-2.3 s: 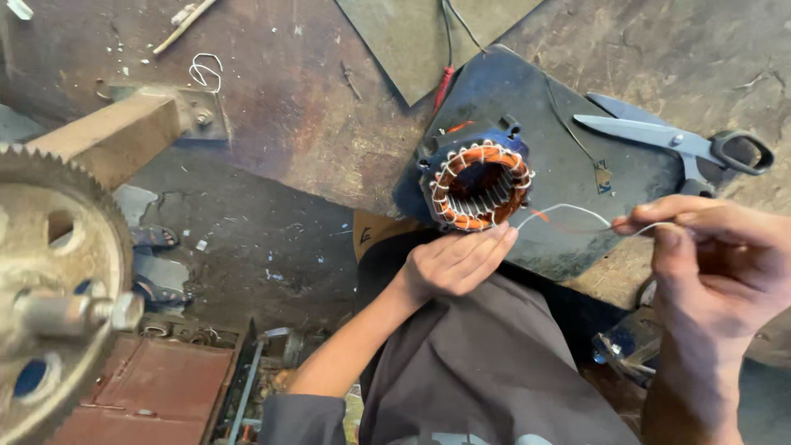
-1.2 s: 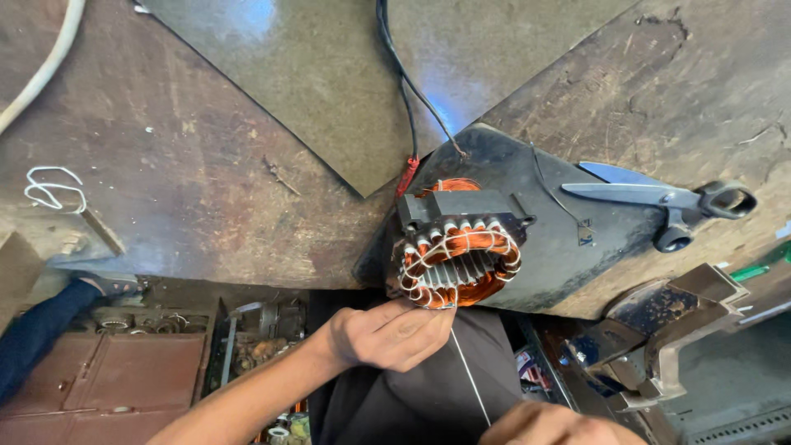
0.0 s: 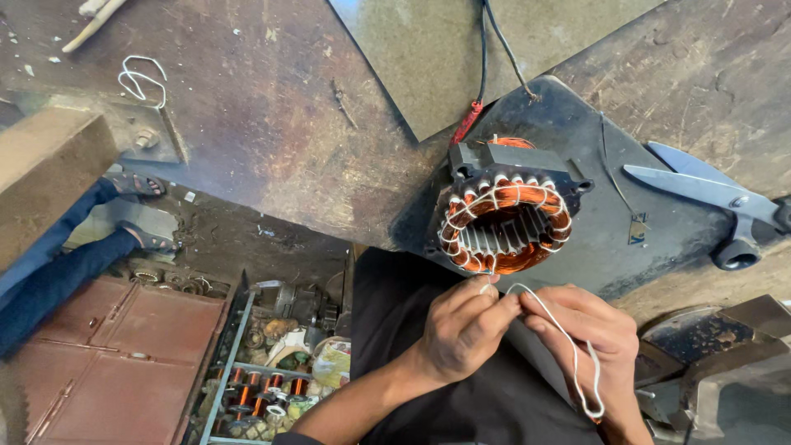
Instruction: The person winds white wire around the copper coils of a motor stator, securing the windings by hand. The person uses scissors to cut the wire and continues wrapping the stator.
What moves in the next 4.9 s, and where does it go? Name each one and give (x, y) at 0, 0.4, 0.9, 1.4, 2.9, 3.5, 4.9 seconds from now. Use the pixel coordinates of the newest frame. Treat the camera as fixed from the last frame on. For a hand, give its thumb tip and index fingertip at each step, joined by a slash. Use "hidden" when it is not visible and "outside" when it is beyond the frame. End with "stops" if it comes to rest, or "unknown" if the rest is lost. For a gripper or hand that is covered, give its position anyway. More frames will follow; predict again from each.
motor stator with copper coils: (504, 213) (504, 213) (484, 213) (486, 209) (465, 196) (486, 220) (479, 215)
white binding wire: (566, 336) (583, 350) (540, 332) (530, 273) (414, 232) (477, 257) (488, 253)
left hand: (511, 305)/(513, 298) (497, 298)/(488, 289) (503, 298)/(497, 284) (492, 285)/(488, 271) (472, 287)/(478, 280) (451, 260)/(497, 247) (469, 255)/(485, 251)
right hand: (529, 323)/(528, 297) (574, 288)/(582, 275) (520, 282)/(511, 240) (523, 281)/(510, 246) (469, 307)/(484, 301) (492, 279)/(486, 283) (522, 260)/(497, 264)

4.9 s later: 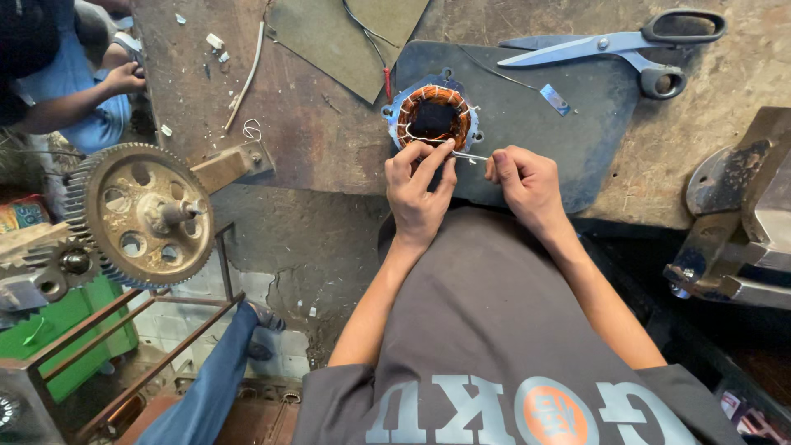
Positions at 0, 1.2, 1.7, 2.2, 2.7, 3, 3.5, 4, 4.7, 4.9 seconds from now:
motor stator with copper coils: (433, 120) (424, 125) (434, 129) (453, 112) (446, 116) (447, 118) (443, 111) (446, 113) (448, 122) (458, 118)
white binding wire: (467, 157) (487, 155) (497, 124) (510, 206) (480, 154) (467, 162) (504, 227) (480, 157) (491, 156) (496, 146)
left hand: (453, 161)/(449, 143) (448, 167)/(442, 150) (452, 172)/(446, 156) (448, 158)/(453, 140) (447, 164)/(454, 145) (448, 166)/(455, 146) (438, 159)/(448, 142) (436, 159)/(448, 146) (460, 164)/(463, 157) (466, 166)/(472, 155)
right hand: (497, 154)/(493, 175) (513, 172)/(517, 178) (488, 163)/(485, 151) (599, 295)/(580, 277) (472, 170)/(476, 171) (448, 171)/(460, 172) (513, 168)/(489, 179) (488, 147)/(490, 163) (503, 127)/(507, 145) (534, 91)/(525, 113)

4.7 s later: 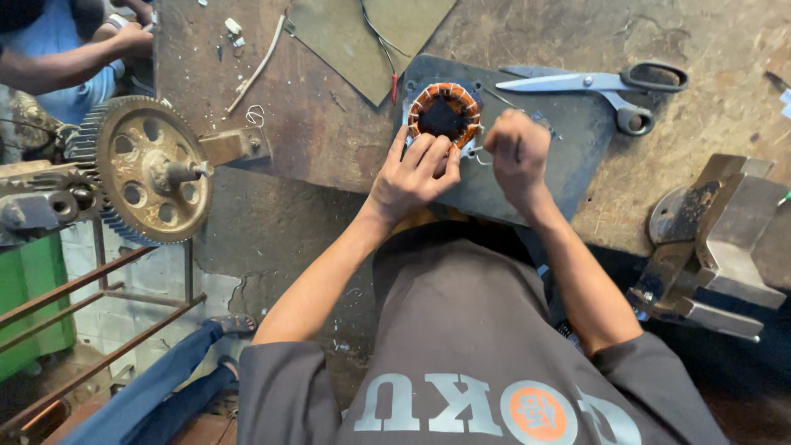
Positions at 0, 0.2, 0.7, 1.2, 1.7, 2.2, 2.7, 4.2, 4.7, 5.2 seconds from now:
motor stator with copper coils: (442, 119) (452, 114) (422, 128) (424, 122) (451, 120) (456, 127) stops
white binding wire: (478, 153) (483, 146) (529, 177) (544, 174) (511, 121) (512, 140) (511, 136) (578, 179) (626, 206) (526, 145)
left hand: (449, 160)/(453, 152) (455, 162)/(461, 150) (431, 166)/(430, 155) (429, 164)/(432, 150) (456, 161)/(454, 162) (455, 169)/(451, 173) (457, 169)/(451, 177) (450, 165)/(442, 177) stops
right hand: (491, 126)/(493, 147) (521, 96)/(510, 119) (628, 190)/(619, 190) (656, 174)/(646, 152) (489, 122)/(478, 110) (501, 146)/(487, 121) (511, 145)/(489, 121) (595, 170)/(571, 159) (648, 191)/(629, 177) (525, 155)/(496, 139)

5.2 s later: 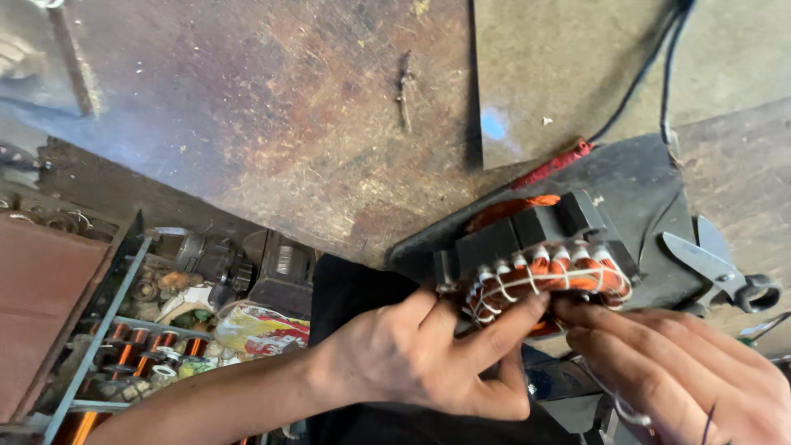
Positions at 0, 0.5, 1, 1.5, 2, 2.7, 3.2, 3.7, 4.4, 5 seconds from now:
motor stator with copper coils: (539, 262) (542, 254) (547, 257) (553, 331) (541, 257) (541, 289) (544, 285) (535, 277) (538, 278) (541, 313)
white binding wire: (624, 408) (608, 374) (573, 356) outside (528, 379) (570, 423) (568, 415) (552, 405) (536, 335) (583, 337)
left hand: (491, 343)/(475, 356) (496, 343)/(494, 364) (482, 327)/(493, 338) (487, 386)/(516, 397) (495, 328)/(505, 341) (485, 366)/(470, 374) (487, 364)/(468, 369) (482, 353)/(477, 359) (475, 329)/(490, 338) (484, 342)/(513, 360)
right hand: (596, 381)/(581, 332) (588, 339)/(593, 315) (571, 328)/(558, 300) outside outside (590, 391)/(570, 344) (589, 388)/(582, 347) (574, 365)/(551, 323) (550, 326)/(550, 313) (559, 372)/(597, 379)

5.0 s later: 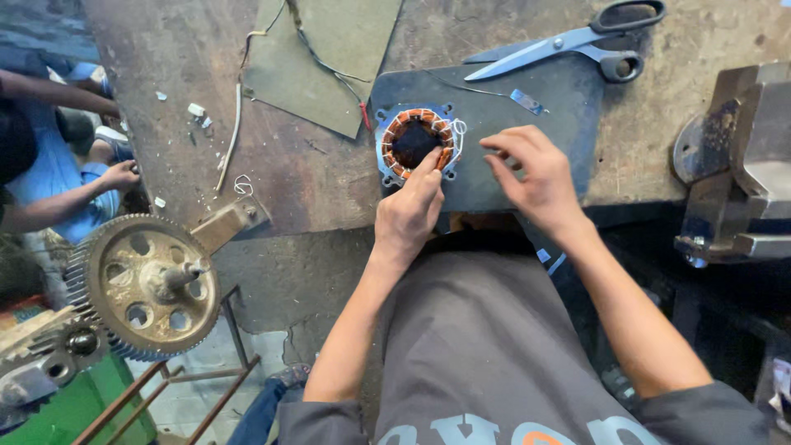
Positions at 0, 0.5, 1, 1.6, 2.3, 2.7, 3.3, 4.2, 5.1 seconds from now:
motor stator with copper coils: (417, 142) (415, 143) (427, 136) (426, 134) (436, 141) (438, 149) (436, 142) (440, 144) (432, 143)
white binding wire: (456, 133) (456, 148) (462, 141) (466, 193) (453, 181) (470, 181) (465, 171) (477, 166) (514, 185)
left hand: (438, 183)/(436, 170) (430, 185)/(430, 173) (420, 185)/(433, 171) (425, 177)/(430, 168) (434, 188)/(442, 176) (443, 186)/(453, 169) (444, 181)/(455, 166) (469, 177)/(467, 161) (449, 180)/(447, 171)
right hand: (488, 160)/(487, 139) (480, 181)/(480, 172) (465, 175)/(462, 167) (501, 205)/(504, 185) (495, 191)/(473, 205) (506, 168)/(496, 181) (477, 174)/(489, 174) (479, 176)/(502, 171) (574, 201)/(575, 200)

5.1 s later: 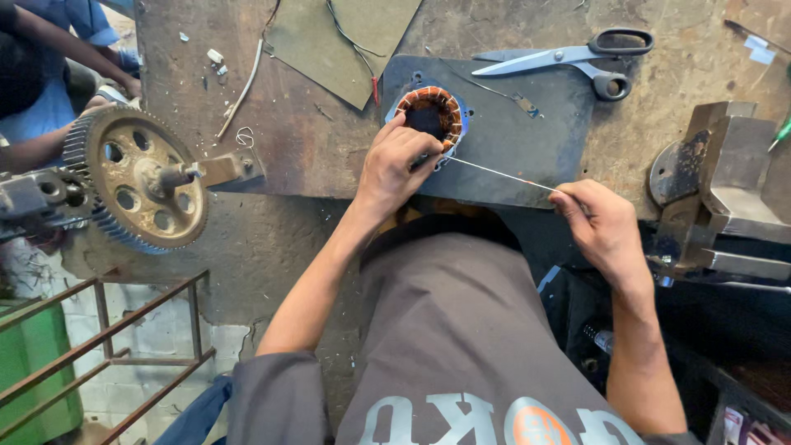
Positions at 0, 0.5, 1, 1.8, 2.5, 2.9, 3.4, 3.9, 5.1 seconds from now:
motor stator with copper coils: (428, 120) (420, 116) (423, 110) (427, 114) (447, 132) (451, 121) (445, 112) (435, 107) (426, 123)
white binding wire: (501, 173) (503, 190) (520, 171) (507, 161) (497, 188) (519, 137) (486, 135) (482, 137) (446, 161)
left hand: (439, 159)/(438, 149) (434, 153)/(429, 146) (436, 148)/(433, 141) (439, 151)/(441, 136) (447, 154)/(452, 158) (455, 157)/(462, 158) (455, 155)/(457, 146) (446, 153)/(450, 139) (443, 162)/(445, 145)
right hand: (556, 195)/(556, 194) (559, 227)/(553, 232) (621, 213)/(607, 220) (551, 139)/(554, 134) (567, 144)/(577, 164) (517, 126)/(483, 117) (483, 126)/(467, 121) (483, 120)/(446, 115) (464, 178)/(474, 154)

